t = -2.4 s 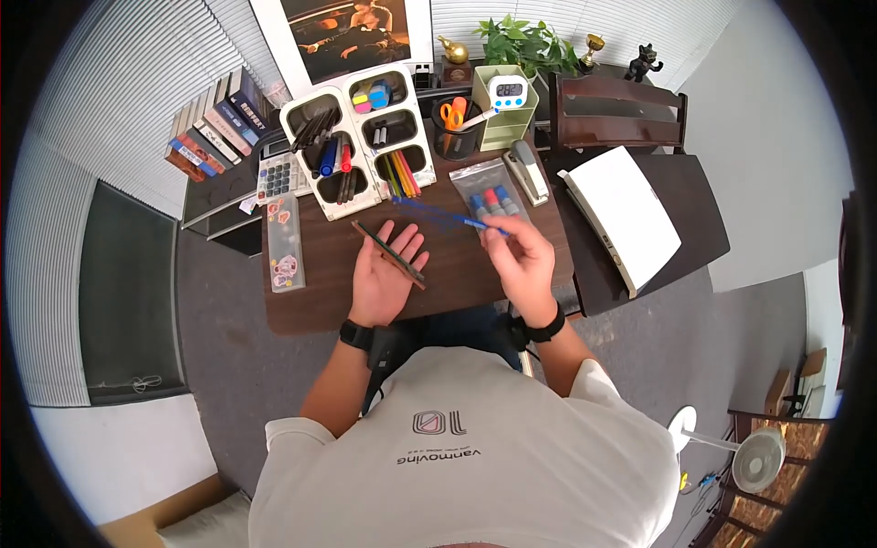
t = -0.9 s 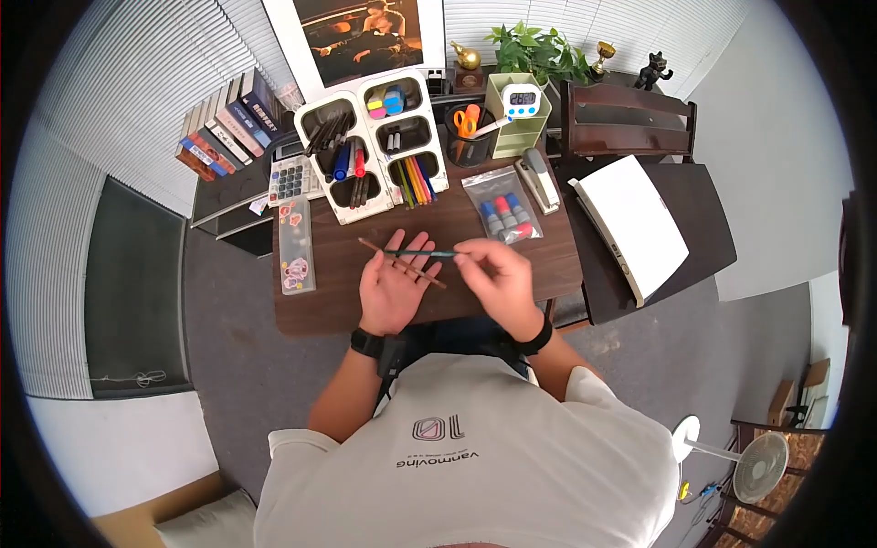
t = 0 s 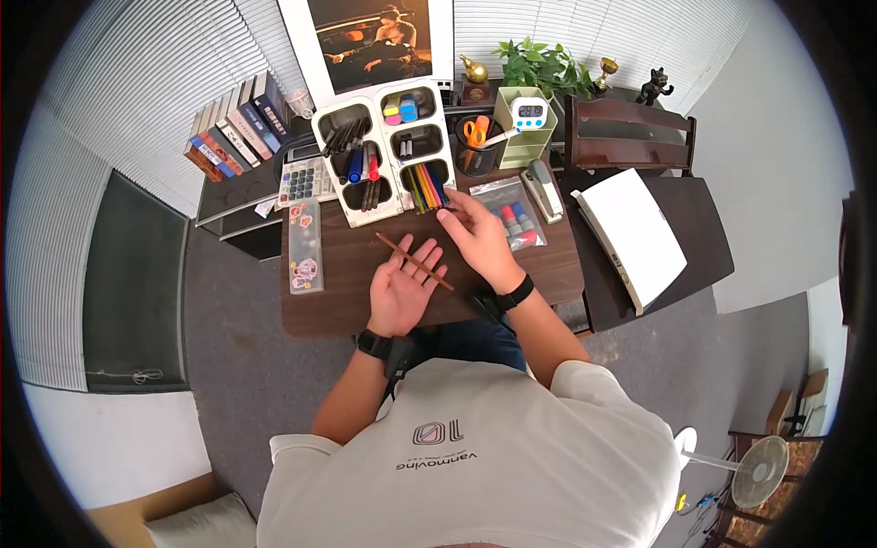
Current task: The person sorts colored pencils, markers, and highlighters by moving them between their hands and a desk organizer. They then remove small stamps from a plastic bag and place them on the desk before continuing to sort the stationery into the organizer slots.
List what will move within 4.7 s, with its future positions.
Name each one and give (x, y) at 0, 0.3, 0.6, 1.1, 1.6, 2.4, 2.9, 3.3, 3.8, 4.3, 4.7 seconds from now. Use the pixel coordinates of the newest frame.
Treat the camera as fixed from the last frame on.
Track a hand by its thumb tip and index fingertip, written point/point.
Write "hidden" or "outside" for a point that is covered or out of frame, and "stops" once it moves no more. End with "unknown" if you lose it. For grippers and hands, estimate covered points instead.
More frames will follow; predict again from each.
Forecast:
bunch of colored pencils: (426, 188) (426, 188) (426, 188) (426, 188) (426, 188) (426, 188) (426, 180) (449, 254) (455, 248) (437, 239) (402, 239)
reddish-brown colored pencil: (414, 262) (415, 261) (433, 230) (442, 191) hidden hidden hidden hidden hidden (452, 234) (421, 239)
yellow colored pencil: hidden hidden hidden hidden hidden hidden hidden hidden (454, 236) (438, 233) (400, 239)
light orange colored pencil: hidden hidden hidden hidden hidden hidden hidden (446, 241) (441, 246) (424, 243) (392, 246)
right hand: (444, 213)/(449, 197) (441, 282)/(443, 269) (478, 249)/(474, 236) (440, 207)/(454, 189) (441, 206)/(450, 191) (451, 258)/(460, 260) (455, 261)/(463, 262) (443, 258)/(446, 263) (437, 254)/(440, 252) (429, 251)/(438, 236) (434, 275)/(435, 261)

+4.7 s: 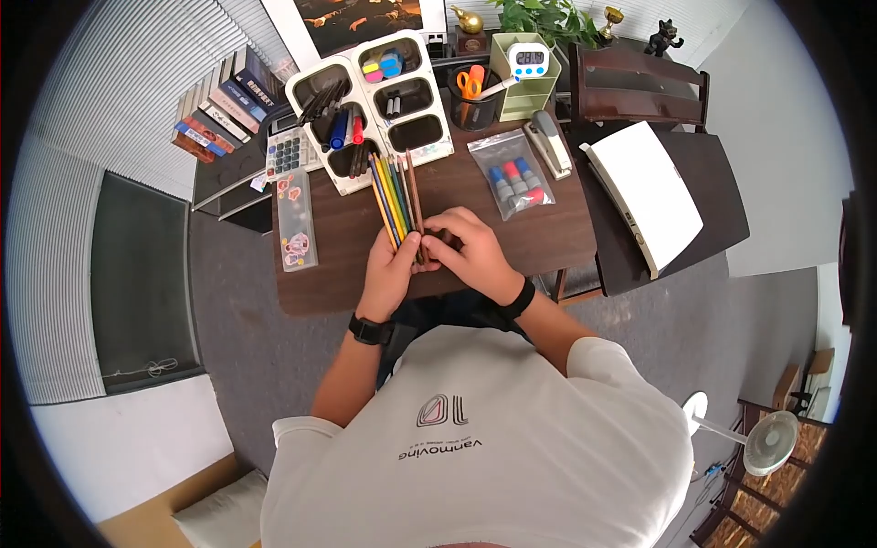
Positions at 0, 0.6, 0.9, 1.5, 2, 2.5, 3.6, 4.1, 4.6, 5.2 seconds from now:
bunch of colored pencils: (395, 205) (392, 207) (391, 207) (388, 215) (368, 217) (367, 215) (362, 221) (365, 220) (361, 213) (369, 192)
reddish-brown colored pencil: (415, 204) (407, 205) (406, 206) (424, 215) (413, 154) (415, 146) (406, 163) stops
dark brown colored pencil: hidden hidden hidden hidden hidden hidden hidden (380, 221) (442, 183) (414, 162)
yellow colored pencil: (392, 205) (389, 207) (389, 207) (387, 212) (362, 211) (362, 209) (358, 216) (361, 214) (359, 210) (368, 192)
left hand: (411, 232)/(417, 223) (416, 236)/(419, 228) (411, 234)/(417, 228) (409, 246)/(416, 237) (384, 230)/(393, 223) (383, 231)/(392, 225) (376, 232)/(385, 225) (386, 229)/(396, 222) (391, 224)/(397, 215) (400, 203)/(404, 187)
right hand: (430, 243)/(431, 228) (448, 240)/(442, 219) (431, 259)/(429, 236) (426, 267)/(428, 245) (427, 179)/(430, 169) (425, 165)/(426, 156) (413, 168)/(407, 154) (413, 256)/(413, 233) (479, 219)/(469, 204) (428, 181)/(420, 159)

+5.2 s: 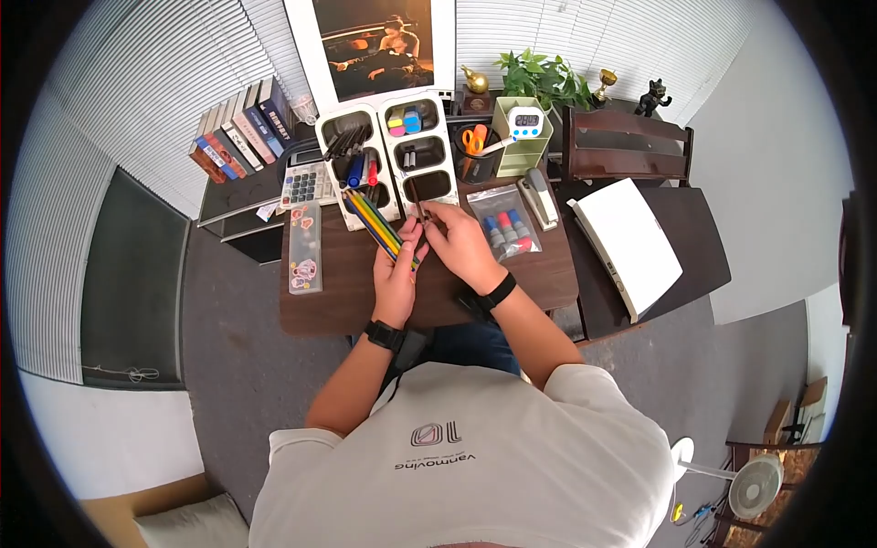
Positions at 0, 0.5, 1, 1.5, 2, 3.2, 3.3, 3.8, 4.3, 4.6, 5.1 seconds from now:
bunch of colored pencils: (380, 227) (376, 229) (367, 254) (369, 247) (375, 257) stops
dark green colored pencil: hidden hidden (393, 263) (455, 209) (422, 207) (421, 202) (421, 202) (421, 202) hidden hidden hidden
olive green colored pencil: hidden hidden (369, 251) (376, 238) (380, 255) (437, 198) (431, 198) stops
yellow colored pencil: (378, 227) (374, 229) (365, 254) (366, 244) (373, 253) (374, 254) (376, 256) (376, 256) (378, 250) (377, 248) (455, 222)
left hand: (406, 241)/(410, 227) (403, 243)/(407, 229) (392, 263)/(404, 255) (392, 261)/(396, 241) (388, 264)/(398, 255) (376, 259)/(391, 242) (377, 259)/(393, 245) (380, 261)/(395, 252) (385, 260)/(400, 251) (390, 264)/(403, 250) (383, 260)/(391, 240)
right hand: (432, 223)/(427, 204) (433, 229)/(425, 202) (412, 285)/(413, 275) (463, 233)/(464, 214) (432, 232)/(426, 205) (445, 223)/(445, 201) (441, 223)/(438, 200) (442, 230)/(435, 204) (417, 289)/(419, 279) (415, 286)/(416, 275) (489, 239)/(491, 224)

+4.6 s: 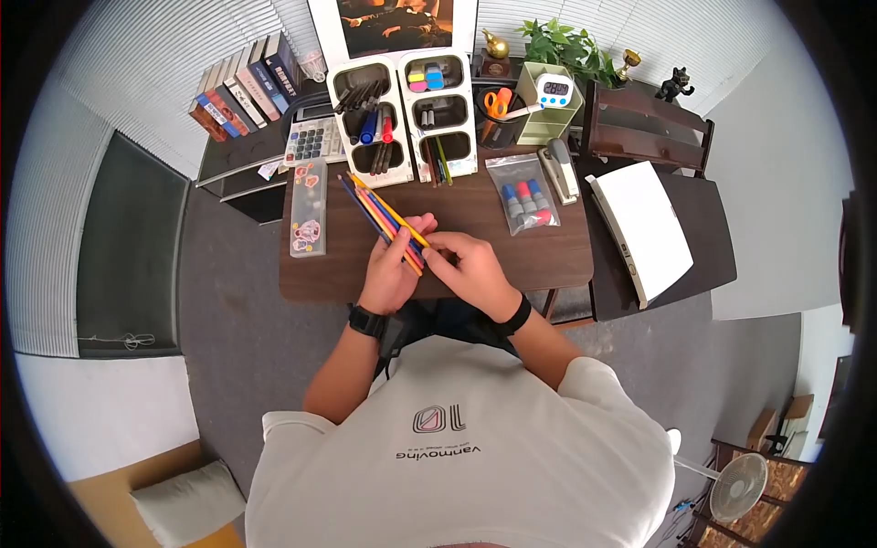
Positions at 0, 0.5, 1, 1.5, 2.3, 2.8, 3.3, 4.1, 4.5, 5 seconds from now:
blue colored pencil: (392, 223) (392, 225) (393, 225) (392, 226) (485, 179) (452, 165) stops
yellow colored pencil: (389, 211) (479, 188) (452, 161) stops
pink colored pencil: (384, 225) (388, 226) (388, 228) (388, 227) (391, 217) (396, 226) (387, 220) (461, 161) stops
navy colored pencil: (362, 208) (364, 211) (365, 213) (366, 216) (365, 213) (366, 219) (368, 215) (371, 220) (371, 225) (367, 214)
left hand: (401, 228)/(416, 214) (394, 223)/(404, 203) (393, 225)/(403, 203) (387, 224)/(403, 205) (390, 224)/(397, 202) (379, 223)/(395, 204) (389, 227)/(399, 210) (379, 223)/(398, 205) stops
right hand: (429, 253)/(430, 242) (512, 209)/(515, 193) (459, 187)/(460, 166) (459, 205)/(457, 188) (511, 201)/(514, 189) (453, 178)/(458, 167) (422, 247)/(429, 241) (463, 184)/(469, 167) (461, 181)/(468, 166) (412, 270)/(418, 261)

